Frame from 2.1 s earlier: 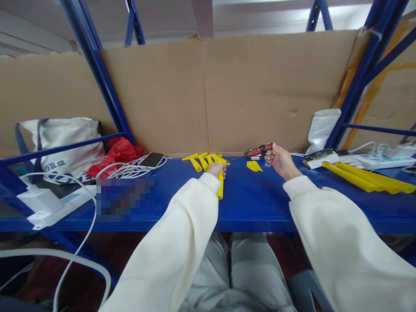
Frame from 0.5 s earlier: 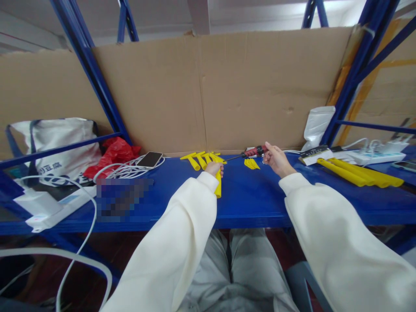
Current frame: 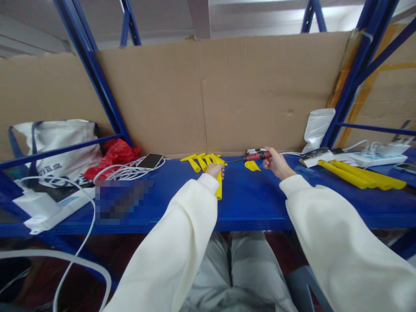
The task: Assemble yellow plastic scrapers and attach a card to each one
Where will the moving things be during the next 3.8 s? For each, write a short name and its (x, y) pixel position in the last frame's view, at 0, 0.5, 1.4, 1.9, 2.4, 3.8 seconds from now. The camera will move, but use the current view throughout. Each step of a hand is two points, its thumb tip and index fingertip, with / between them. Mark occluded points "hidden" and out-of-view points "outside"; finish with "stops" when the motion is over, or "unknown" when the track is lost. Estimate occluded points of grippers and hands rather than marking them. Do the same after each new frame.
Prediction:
yellow plastic scraper: (219, 176) (219, 176) (219, 175) (221, 175) (225, 172) (226, 171)
red and black screwdriver: (253, 157) (253, 158) (246, 166) (234, 175) (238, 174) (238, 174)
left hand: (225, 163)/(223, 162) (228, 164)/(224, 164) (222, 165)/(222, 163) (227, 167)/(223, 156) (227, 173)/(235, 159) (228, 172)/(237, 162)
right hand: (263, 144)/(268, 152) (263, 147)/(267, 155) (254, 157)/(255, 163) (245, 178)/(248, 173) (269, 166)/(262, 164) unknown

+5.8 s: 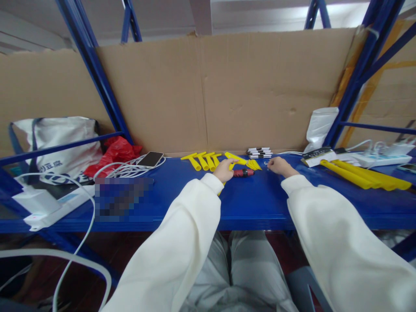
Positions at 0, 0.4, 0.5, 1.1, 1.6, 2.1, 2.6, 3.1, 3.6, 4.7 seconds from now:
left hand: (230, 171)/(239, 161) (230, 171)/(238, 162) (231, 172)/(239, 162) (234, 173)/(243, 163) (234, 173)/(244, 163) (234, 172)/(243, 162) (232, 171)/(241, 160) (231, 172)/(241, 160) (231, 167)/(232, 152) (233, 168)/(230, 155)
right hand: (268, 167)/(266, 168) (264, 166)/(263, 168) (258, 163)/(258, 164) (242, 162)/(247, 164) (244, 163)/(248, 163) (245, 163)/(246, 160) (243, 161)/(246, 164) (244, 160)/(246, 163) (271, 157)/(269, 159) (274, 165)/(272, 168)

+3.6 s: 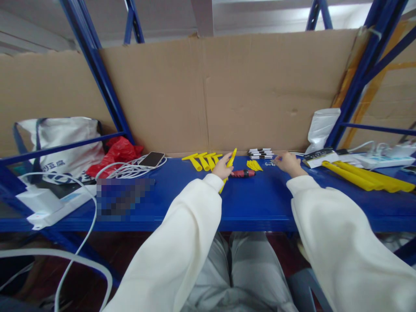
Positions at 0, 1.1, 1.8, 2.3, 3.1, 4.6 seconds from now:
yellow plastic scraper: (228, 170) (228, 173) (235, 174) (235, 178) (235, 178) (224, 173)
red and black screwdriver: (239, 174) (239, 174) (239, 174) (239, 174) (239, 174) (256, 157)
left hand: (232, 168)/(233, 153) (234, 169)/(231, 156) (243, 172)/(242, 158) (245, 175)/(245, 162) (245, 175)/(245, 162) (229, 165)/(224, 156)
right hand: (272, 158)/(270, 160) (275, 166)/(273, 169) (249, 157)/(251, 159) (244, 160)/(247, 162) (244, 160)/(248, 161) (261, 143)/(266, 151)

